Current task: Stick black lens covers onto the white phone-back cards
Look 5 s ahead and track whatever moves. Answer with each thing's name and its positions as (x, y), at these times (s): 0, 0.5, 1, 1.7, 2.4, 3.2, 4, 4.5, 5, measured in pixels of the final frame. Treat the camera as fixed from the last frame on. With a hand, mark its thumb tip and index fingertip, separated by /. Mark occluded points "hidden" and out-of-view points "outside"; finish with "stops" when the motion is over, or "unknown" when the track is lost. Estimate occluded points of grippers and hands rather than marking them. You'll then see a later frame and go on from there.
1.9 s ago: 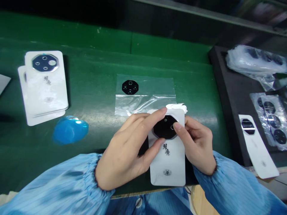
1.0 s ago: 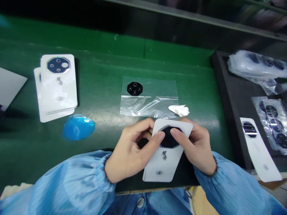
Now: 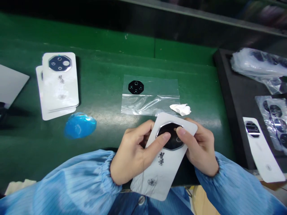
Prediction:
white phone-back card with black lens cover: (163, 155) (162, 158) (159, 149) outside (264, 152) stops
white phone-back card: (61, 81) (61, 81) (61, 81) (61, 81) (31, 81) (95, 102) (179, 179) (178, 174) (179, 172)
left hand: (169, 134)/(157, 145) (163, 126)/(153, 144) (155, 120)/(153, 127) (180, 148)/(177, 146) (86, 78)/(78, 71) (97, 95)/(87, 78) (165, 121)/(163, 119) (166, 120)/(162, 118) (162, 121)/(161, 117)
right hand: (176, 127)/(181, 141) (177, 127)/(180, 140) (174, 140)/(174, 116) outside (272, 128)/(269, 119) (178, 104)/(178, 101) (164, 149)/(170, 117) (162, 149)/(171, 115) (162, 149)/(178, 113)

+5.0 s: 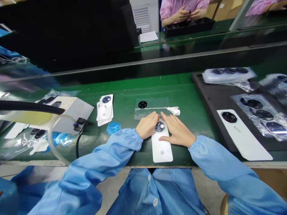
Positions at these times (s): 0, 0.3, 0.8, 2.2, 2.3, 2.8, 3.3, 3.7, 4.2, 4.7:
blue protective film piece: hidden hidden (155, 130) (160, 129) (160, 129) (160, 129) (160, 128) (159, 129) (160, 132) (147, 136)
left hand: (159, 123)/(158, 120) (157, 123)/(158, 126) (152, 134)/(154, 136) (157, 134)/(158, 135) (157, 134)/(159, 135) (156, 134)/(158, 135) (157, 134)/(159, 135) (156, 133)/(159, 132) (157, 135)/(163, 136) (139, 134)/(142, 133)
right hand: (158, 139)/(161, 112) (158, 139)/(161, 111) (158, 139)/(155, 118) (158, 136)/(159, 126) (158, 136)/(159, 125) (158, 136)/(159, 125) (157, 136)/(158, 123) (158, 134)/(159, 117) (158, 135)/(159, 121) (157, 137)/(159, 126)

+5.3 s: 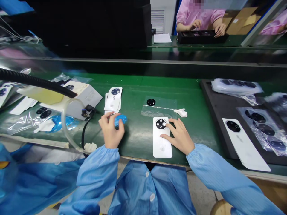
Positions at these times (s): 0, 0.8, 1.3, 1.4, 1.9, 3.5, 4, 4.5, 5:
white phone-back card: (162, 137) (162, 136) (146, 142) (128, 154) (44, 177) (31, 182) (125, 151) (163, 124) (164, 124)
small white wiping cloth: (181, 112) (181, 112) (181, 112) (181, 112) (181, 112) (181, 112) (182, 113) (189, 104) (172, 120)
left hand: (123, 121)/(122, 115) (164, 142)/(165, 117) (141, 133)/(141, 120) (117, 143)/(121, 131) (17, 173)/(26, 168) outside/(8, 174) (119, 140)/(115, 129) (165, 113)/(160, 106) (161, 118)/(160, 105)
right hand: (162, 135)/(165, 126) (165, 130)/(167, 115) (155, 128)/(156, 112) (152, 129)/(151, 114) (157, 123)/(156, 117) (157, 123)/(156, 121) (183, 114)/(181, 110) (186, 104)/(184, 100) (170, 118)/(166, 112)

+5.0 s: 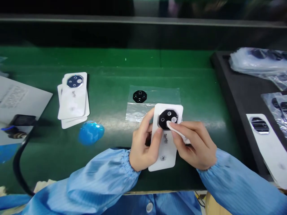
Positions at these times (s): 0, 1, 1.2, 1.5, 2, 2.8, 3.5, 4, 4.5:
white phone-back card: (165, 138) (167, 146) (167, 152) (166, 152) (165, 151) (166, 153) (167, 154) (168, 155) (168, 156)
small white wiping cloth: (179, 132) (194, 136) (197, 140) (195, 140) (181, 146) (188, 141) (181, 147) (185, 145) (182, 146)
left hand: (160, 130)/(157, 107) (161, 134)/(156, 109) (161, 136)/(155, 112) (161, 136)/(155, 111) (159, 138)/(155, 112) (160, 140)/(159, 113) (163, 148)/(162, 120) (164, 145)/(162, 116) (164, 147)/(165, 118)
right hand: (176, 130)/(170, 126) (186, 133)/(179, 131) (191, 136)/(185, 132) (190, 135)/(182, 133) (178, 141)/(168, 138) (183, 137)/(175, 136) (177, 140)/(170, 138) (180, 138)/(174, 138) (176, 139)/(170, 137)

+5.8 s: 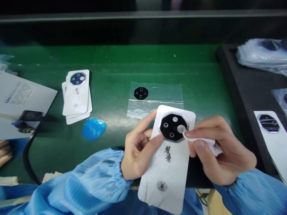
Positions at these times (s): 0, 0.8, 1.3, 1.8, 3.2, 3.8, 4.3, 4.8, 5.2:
white phone-back card: (168, 157) (167, 147) (168, 140) stops
black octagonal lens cover: (141, 93) (141, 93) (141, 93) (138, 93) (143, 92) (163, 122) (169, 117) stops
small white wiping cloth: (203, 141) (188, 138) (188, 111) (184, 108) stops
left hand: (162, 136)/(159, 109) (162, 132)/(158, 105) (162, 133)/(161, 105) (147, 94)/(135, 90) (147, 96)/(144, 92) (162, 123)/(167, 102) (167, 129)/(174, 110) (165, 129)/(173, 111) (164, 128)/(170, 111)
right hand: (193, 136)/(186, 136) (184, 132)/(176, 131) (183, 109)/(179, 106) (172, 109)/(168, 102) (174, 104)/(169, 101) (185, 110)/(180, 100) (171, 141)/(171, 107) stops

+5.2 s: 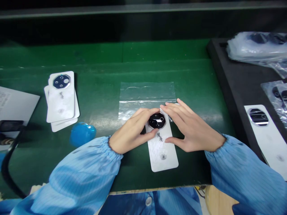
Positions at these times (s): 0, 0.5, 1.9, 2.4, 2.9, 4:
black octagonal lens cover: (157, 120) (157, 120) (156, 118) (157, 118) (156, 117) (153, 114)
left hand: (157, 129)/(161, 110) (156, 129)/(162, 109) (156, 129)/(160, 104) (156, 129)/(162, 104) (155, 127)/(160, 104) (155, 127)/(153, 106)
right hand: (165, 141)/(161, 108) (165, 141)/(160, 108) (165, 137)/(161, 105) (165, 137)/(161, 105) (164, 140)/(160, 113) (165, 133)/(163, 105)

